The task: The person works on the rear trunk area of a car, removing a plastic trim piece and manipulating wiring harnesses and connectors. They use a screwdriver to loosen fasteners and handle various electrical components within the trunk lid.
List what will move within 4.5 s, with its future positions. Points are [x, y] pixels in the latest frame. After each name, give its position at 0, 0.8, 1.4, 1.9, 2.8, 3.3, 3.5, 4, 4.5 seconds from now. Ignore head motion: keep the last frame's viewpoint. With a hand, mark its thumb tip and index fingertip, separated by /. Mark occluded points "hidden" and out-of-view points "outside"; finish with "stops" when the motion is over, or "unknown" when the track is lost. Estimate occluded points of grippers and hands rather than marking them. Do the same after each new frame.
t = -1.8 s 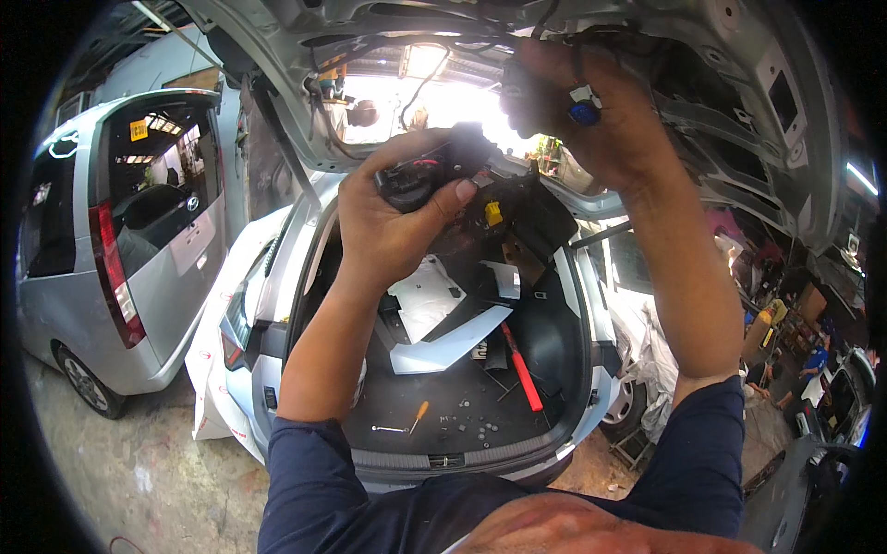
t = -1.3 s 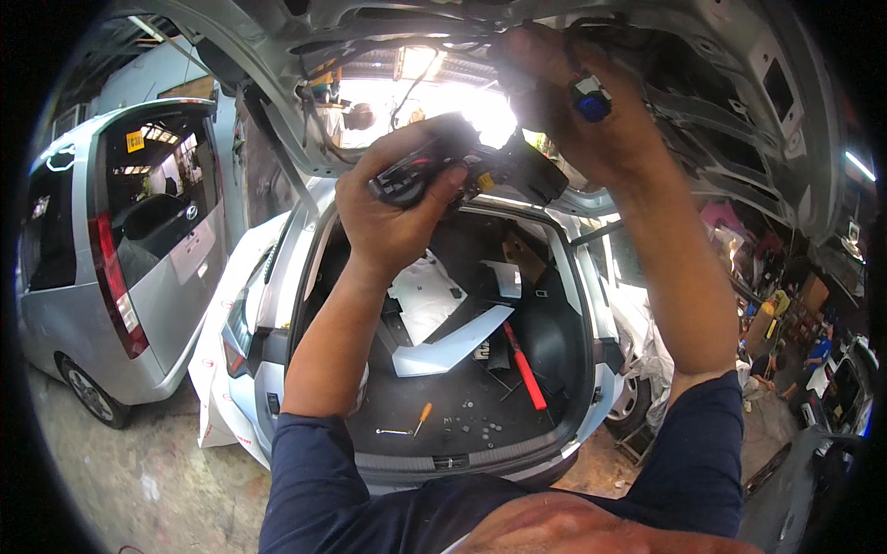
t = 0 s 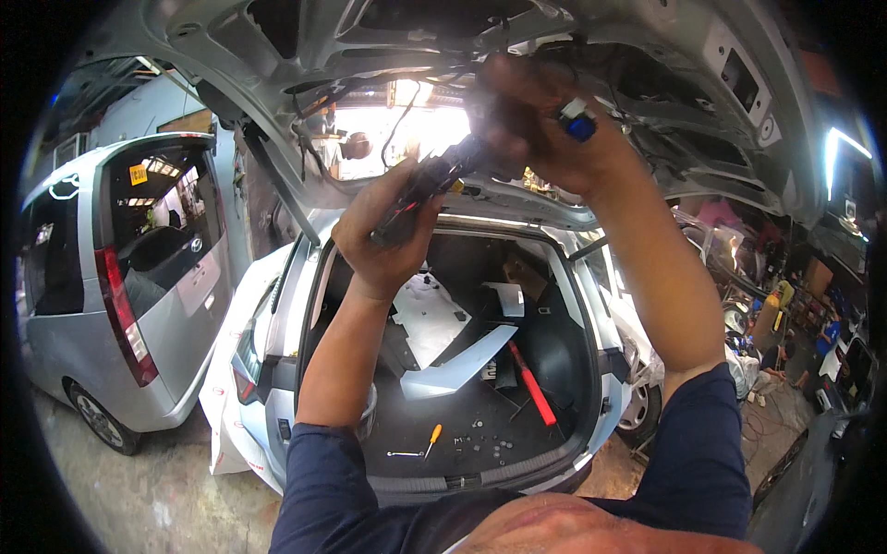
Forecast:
black tailgate latch assembly with yellow lever: [446, 169] [463, 182] [476, 188] [467, 177] [494, 198] [591, 163] [602, 152] [670, 160] [676, 156]
wiring harness with blue and white connector: [575, 120] [541, 137] [520, 147] [523, 152] [556, 170] stops
left hand: [433, 196]/[408, 160] [449, 198]/[426, 160] [460, 190]/[437, 157] [444, 164]/[417, 137] [459, 167]/[442, 148] [541, 116]/[534, 97] [534, 116]/[538, 80] [447, 43]/[454, 10] [397, 35]/outside
right hand: [513, 78]/[486, 87] [566, 107]/[527, 98] [493, 112]/[476, 110] [440, 118]/[450, 109] [572, 193]/[599, 137] [628, 180]/[642, 150] [656, 163]/[668, 135] [683, 192]/[714, 177] [678, 168]/[712, 157]

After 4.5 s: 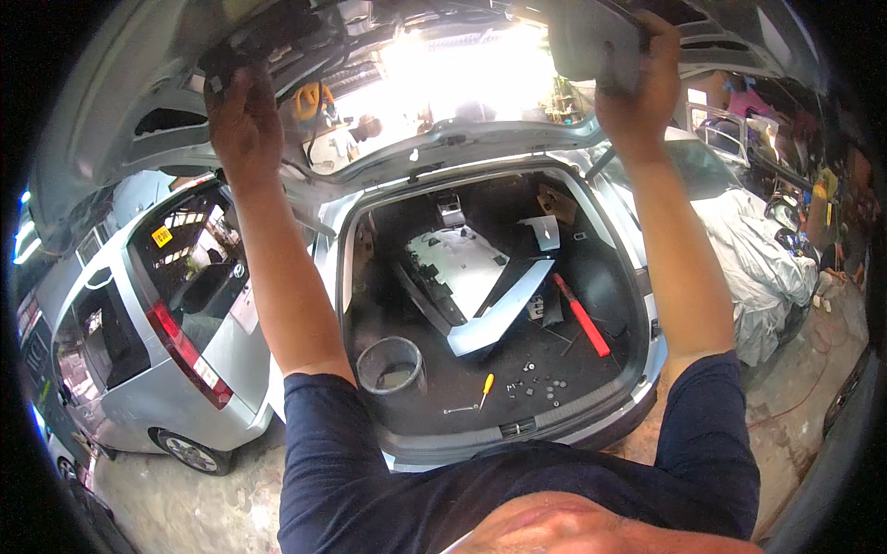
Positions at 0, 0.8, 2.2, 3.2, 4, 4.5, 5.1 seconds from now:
black tailgate latch assembly with yellow lever: [579, 30] [566, 16] [585, 170] [580, 176] [556, 178] [570, 180] [613, 186]
left hand: [247, 75]/[227, 54] [251, 46]/[250, 29] [258, 29]/[251, 25] [250, 42]/[243, 28] [297, 17]/outside [265, 27]/[262, 6] outside
right hand: [593, 43]/[625, 12] [584, 18]/outside [596, 173]/[629, 146] [595, 181]/[624, 152] [570, 179]/[592, 148] [587, 180]/[611, 150] [631, 195]/[655, 166]

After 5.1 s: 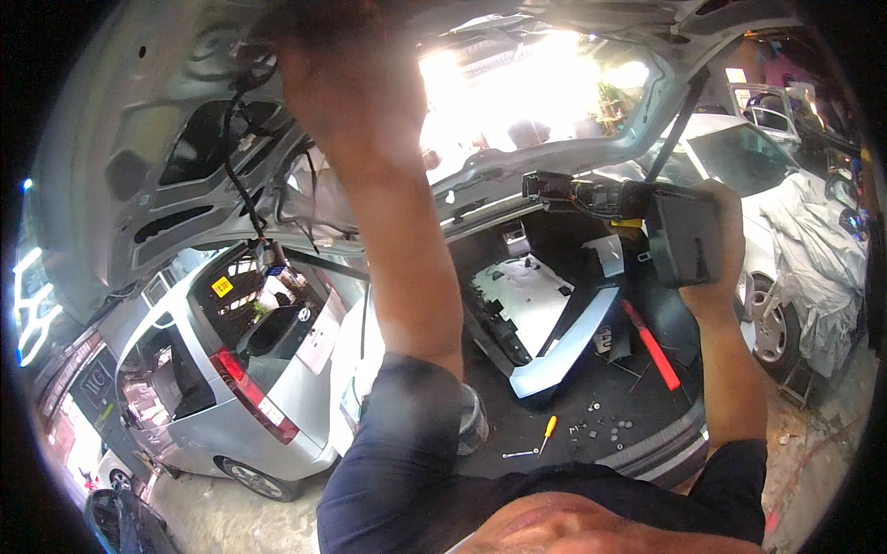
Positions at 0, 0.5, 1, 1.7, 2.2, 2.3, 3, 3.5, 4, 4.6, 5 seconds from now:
black tailgate latch assembly with yellow lever: [649, 222] [677, 221] [673, 109] [572, 48] [551, 40] [554, 39] [512, 87] [489, 88] [478, 83] [508, 21] [486, 65]
left hand: [274, 27]/outside [350, 58]/[366, 43] [263, 33]/outside [305, 32]/[337, 9] [322, 37]/[353, 13] [324, 35]/[359, 8] [299, 29]/[310, 12] [294, 26]/[302, 17] [302, 29]/[308, 14] [322, 26]/[321, 12] [283, 28]/outside
right hand: [673, 229]/[698, 186] [697, 231]/[721, 191] [689, 139]/[741, 95] [632, 89]/[653, 22] [629, 94]/[637, 28] [626, 85]/[637, 29] [557, 115]/[624, 46] [551, 110]/[599, 65] [534, 112]/[573, 61] [534, 53]/outside [510, 72]/outside

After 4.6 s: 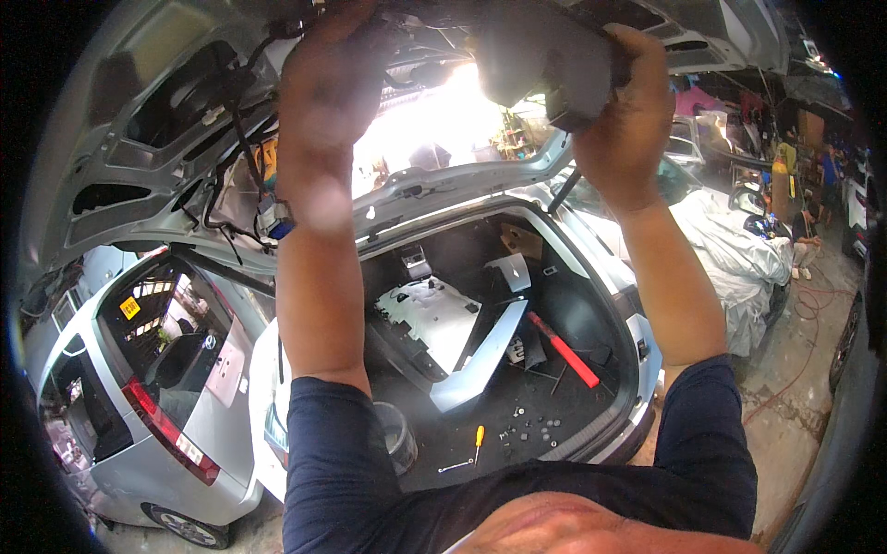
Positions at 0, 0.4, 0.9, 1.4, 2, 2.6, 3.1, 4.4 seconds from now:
black tailgate latch assembly with yellow lever: [529, 50] [517, 79] [547, 66] [552, 54] [363, 150] [378, 130] [367, 121] [126, 91]
left hand: [355, 6]/outside outside [390, 82]/[368, 44] [401, 50]/[399, 38] [349, 148]/[343, 120] [342, 191]/[336, 136] [316, 233]/[271, 130] [106, 186]/[115, 129]
right hand: [537, 78]/[592, 27] [529, 88]/[591, 31] [561, 90]/[614, 25] [580, 82]/[623, 22] [481, 200]/[477, 169] [476, 168]/[494, 138] [422, 259]/[411, 210] [468, 386]/[466, 361]

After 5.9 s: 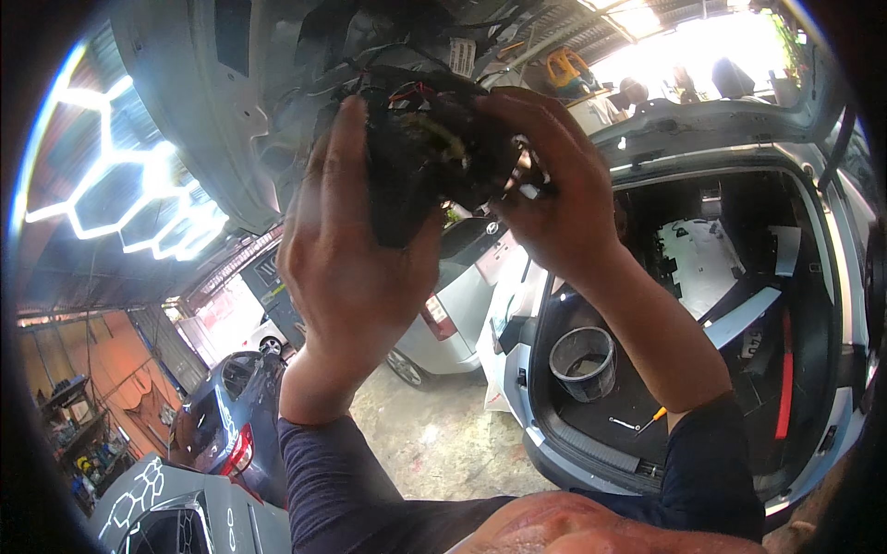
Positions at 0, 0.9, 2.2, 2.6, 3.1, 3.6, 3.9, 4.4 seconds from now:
left hand: [415, 193]/[351, 104] [223, 166]/[189, 132] [248, 104]/[209, 76] [255, 99]/[215, 57] [235, 108]/[195, 68] [259, 104]/[214, 58] [278, 101]/[223, 68] [282, 105]/[213, 81]
right hand: [484, 172]/[491, 103] outside outside outside outside outside outside outside

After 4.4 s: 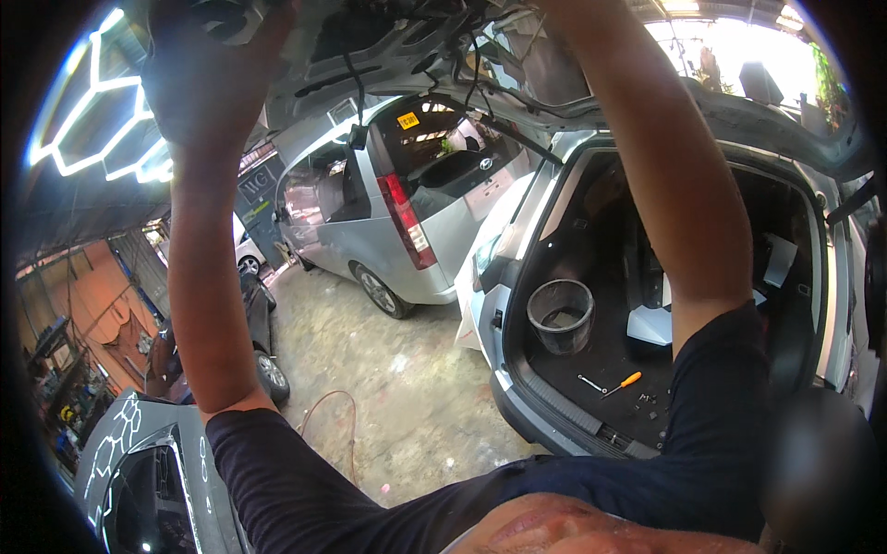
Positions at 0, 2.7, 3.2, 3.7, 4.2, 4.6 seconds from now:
left hand: [281, 9]/outside [388, 259]/[378, 232] outside [447, 551]/[439, 543] outside outside
right hand: outside [701, 366]/[707, 348] [659, 446]/[664, 439] [648, 407]/[649, 399] [667, 404]/[669, 399] [678, 423]/[686, 416]

